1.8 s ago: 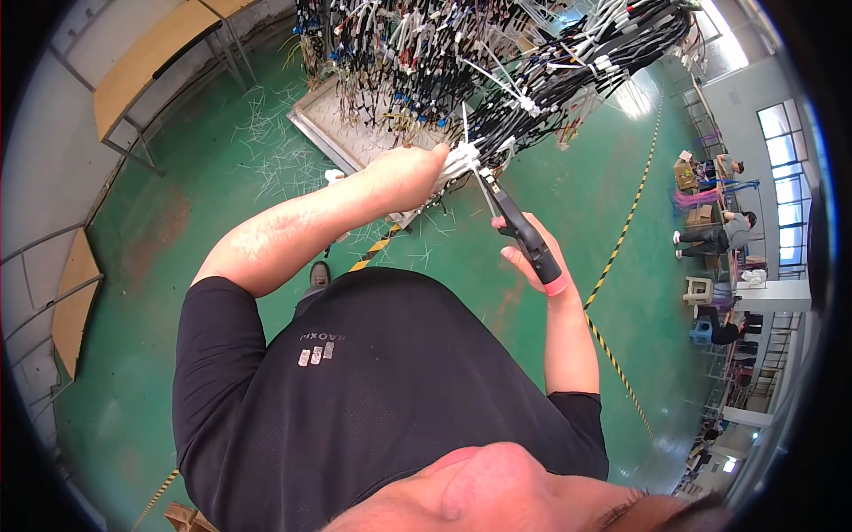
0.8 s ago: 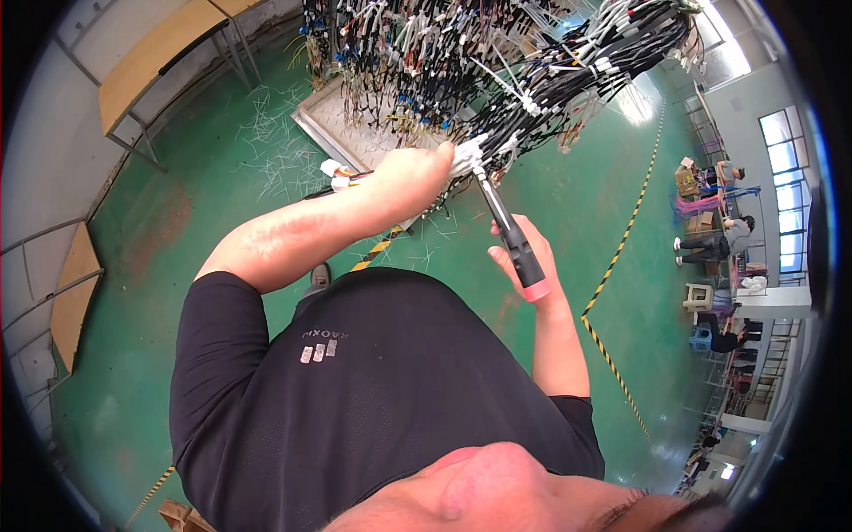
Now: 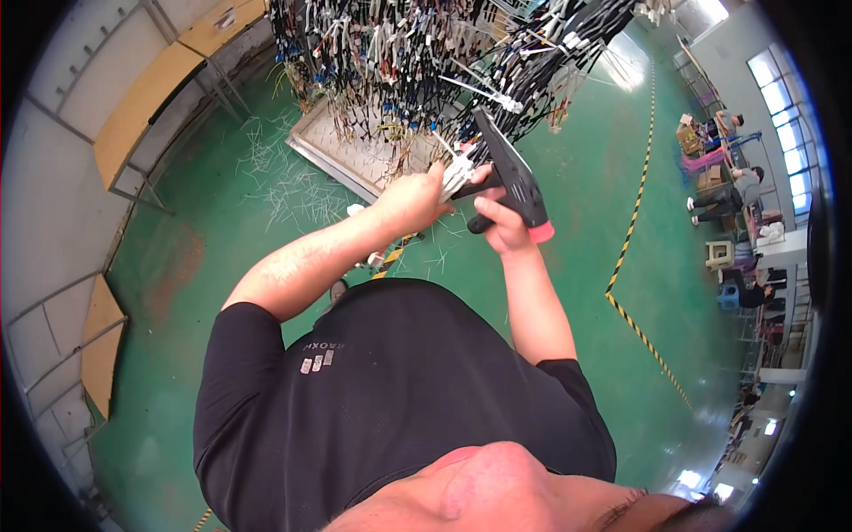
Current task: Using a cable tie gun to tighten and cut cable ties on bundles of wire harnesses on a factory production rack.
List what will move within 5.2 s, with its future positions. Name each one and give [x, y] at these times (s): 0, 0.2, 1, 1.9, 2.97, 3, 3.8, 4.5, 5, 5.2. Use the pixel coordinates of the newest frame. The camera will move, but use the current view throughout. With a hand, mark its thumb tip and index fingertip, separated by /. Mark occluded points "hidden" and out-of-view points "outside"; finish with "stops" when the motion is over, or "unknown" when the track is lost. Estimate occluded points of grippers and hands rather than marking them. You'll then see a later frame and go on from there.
black cable tie gun with red cap: [516, 184] [523, 175] [548, 228] [539, 210] [514, 224] [512, 224] [554, 193] [577, 132] [555, 151] [557, 166]
thick black and white wire harness bundle: [482, 136] [484, 151] [493, 149] [472, 126] [471, 120] [471, 120] [470, 116] [484, 119] stops
left hand: [447, 212]/[433, 181] [441, 228]/[456, 204] [457, 231]/[456, 230] [423, 205]/[407, 186] [410, 195]/[394, 181] [410, 195]/[394, 181] [404, 189]/[392, 176] [403, 192]/[403, 179] stops
right hand: [481, 207]/[483, 181] [494, 200]/[489, 179] [559, 222]/[566, 208] [526, 235]/[510, 206] [506, 238]/[490, 208] [505, 237]/[490, 207] [529, 209]/[525, 186] [561, 162]/[558, 141] [551, 168]/[565, 159] [566, 165]/[563, 146]

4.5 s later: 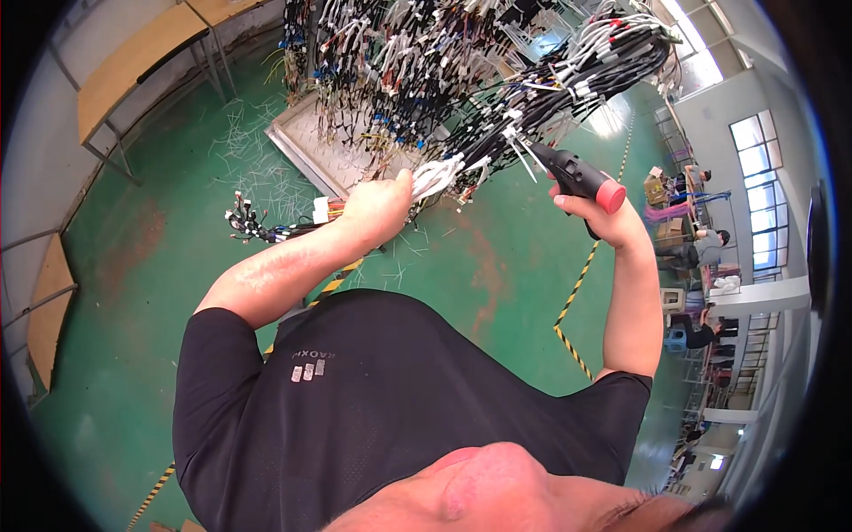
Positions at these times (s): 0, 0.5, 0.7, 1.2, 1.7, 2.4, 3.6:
black cable tie gun with red cap: [574, 174] [548, 188] [546, 201] [576, 190] [576, 187] [563, 185] [504, 253]
thick black and white wire harness bundle: [485, 146] [487, 144] [485, 143] [481, 146] [485, 144] [483, 145] [455, 136]
right hand: [555, 199]/[554, 179] [541, 203]/[555, 196] [554, 202]/[555, 184] [554, 214]/[551, 185] [558, 217]/[551, 187] [548, 215]/[543, 189] [485, 252]/[498, 238]

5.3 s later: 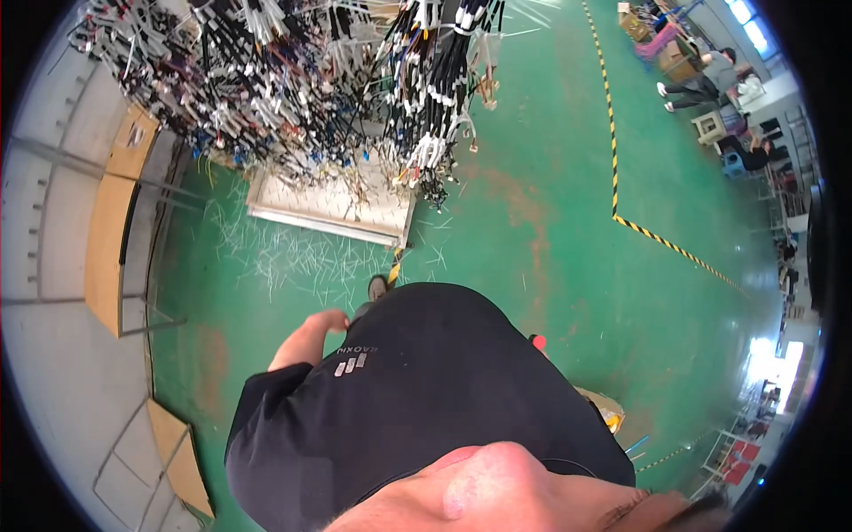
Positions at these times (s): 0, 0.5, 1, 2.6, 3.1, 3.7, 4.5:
black cable tie gun with red cap: [537, 342] [536, 307] [569, 292] [556, 255] [583, 233] [598, 214] hidden
metal rack cart loaded with wire harnesses: [313, 106] [313, 106] [347, 103] [351, 103] [325, 91] [252, 121] [338, 29]
left hand: [348, 330]/[349, 329] [386, 213]/[388, 203] outside outside unknown
right hand: [516, 359]/[520, 361] [519, 312]/[522, 312] [554, 307]/[558, 310] [551, 267]/[554, 268] [576, 251]/[579, 254] [592, 227]/[595, 227] [583, 173]/[586, 171]

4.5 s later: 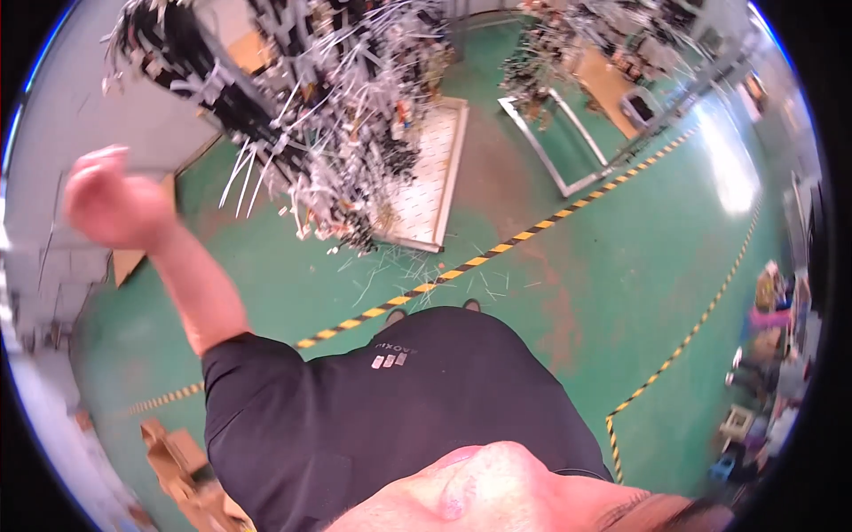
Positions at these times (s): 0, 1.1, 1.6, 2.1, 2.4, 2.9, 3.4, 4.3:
black cable tie gun with red cap: hidden [546, 289] [548, 312] [545, 276] [543, 255] [431, 233] [353, 185] [360, 127]
thin black and white wire harness bundle: hidden hidden [300, 126] [266, 177] [259, 184] [245, 205] [230, 208] [264, 171]
left hand: [107, 158]/[108, 167] [365, 274]/[376, 267] [323, 164]/[315, 155] [291, 232]/[292, 218] [289, 219]/[290, 213] [287, 244]/[286, 231] [256, 281]/[242, 221] [292, 213]/[295, 220]
right hand: [536, 358]/[540, 360] [533, 312]/[537, 312] [534, 325]/[537, 329] [539, 298]/[543, 301] [537, 276]/[539, 275] [435, 261]/[414, 248] [357, 217]/[343, 204] [391, 162]/[354, 152]

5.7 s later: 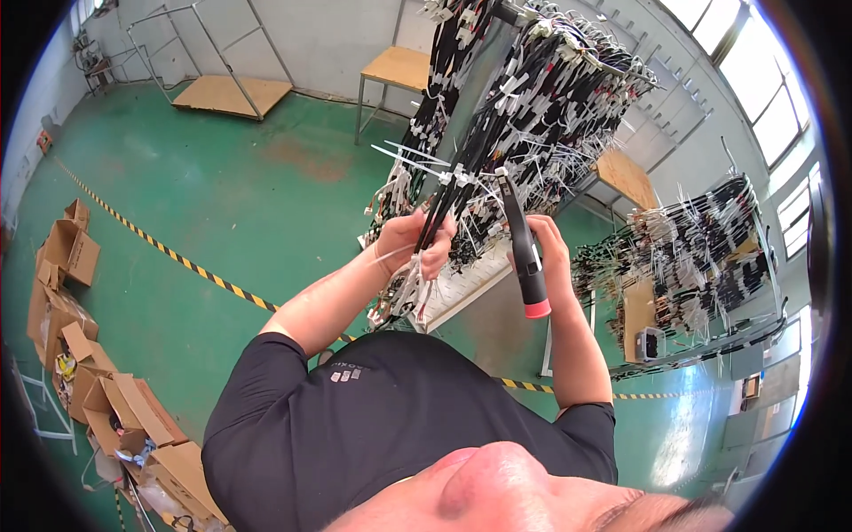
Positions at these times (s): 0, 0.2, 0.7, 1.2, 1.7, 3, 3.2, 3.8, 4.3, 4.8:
black cable tie gun with red cap: [524, 250] [539, 250] [533, 233] [512, 227] [517, 222] [497, 244] [475, 243] [535, 197] [522, 170] [506, 215]
thin black and white wire harness bundle: [451, 182] [454, 181] [438, 162] [435, 158] [437, 156] [436, 157] [436, 156] [434, 151] [430, 142] [429, 141]
left hand: [417, 208]/[454, 230] [430, 212]/[440, 230] [416, 200]/[409, 197] [404, 196]/[395, 196] [405, 198]/[397, 198] [406, 198]/[397, 199] [405, 196]/[397, 193] [386, 198]/[395, 172] [379, 176]/[387, 155] [377, 178]/[376, 169]
right hand: [515, 248]/[522, 223] [517, 258]/[524, 231] [511, 258]/[510, 231] [496, 250]/[490, 219] [495, 253]/[489, 217] [489, 244]/[499, 230] [492, 239]/[485, 213] [511, 228]/[504, 194] [502, 205]/[489, 167] [497, 222]/[510, 212]

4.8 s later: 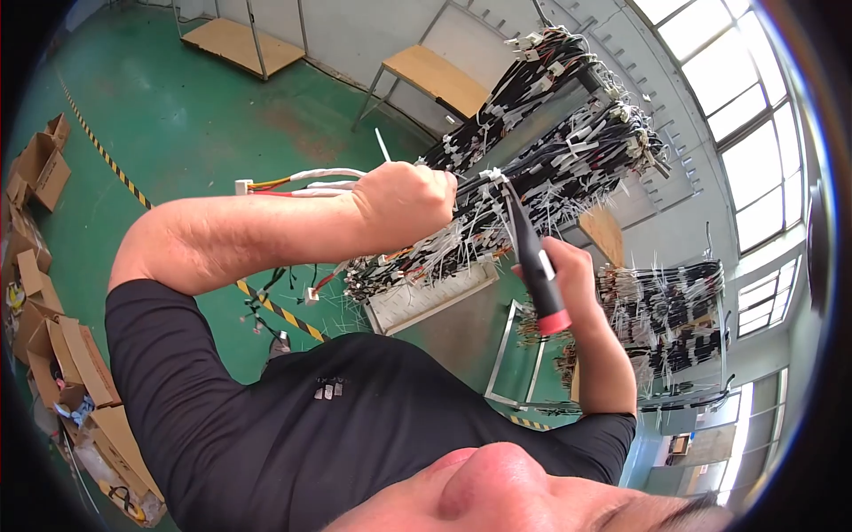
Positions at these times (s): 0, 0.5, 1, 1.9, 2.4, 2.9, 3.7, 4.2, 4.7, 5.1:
black cable tie gun with red cap: [534, 262] [480, 252] [505, 246] [459, 306] [445, 317] [442, 321] [464, 323] [460, 326] [442, 322] [441, 324]
thin black and white wire harness bundle: [489, 177] [483, 197] [461, 216] [464, 185] [468, 184] [471, 186] [468, 192] [481, 194] stops
left hand: [425, 196]/[427, 187] [432, 213]/[430, 201] [404, 297]/[411, 251] [365, 256]/[370, 274] [369, 264]/[371, 278] [381, 276]/[377, 283] [365, 255]/[372, 240] [357, 255]/[375, 234] [379, 278]/[378, 259] [386, 281]/[386, 277]
right hand: [524, 266]/[538, 261] [444, 287]/[442, 252] [476, 276]/[466, 244] [438, 318]/[442, 291] [443, 321]/[439, 291] [438, 321]/[440, 304] [441, 336]/[444, 311] [435, 348]/[440, 318] [439, 324]/[442, 302] [440, 321]/[446, 313]

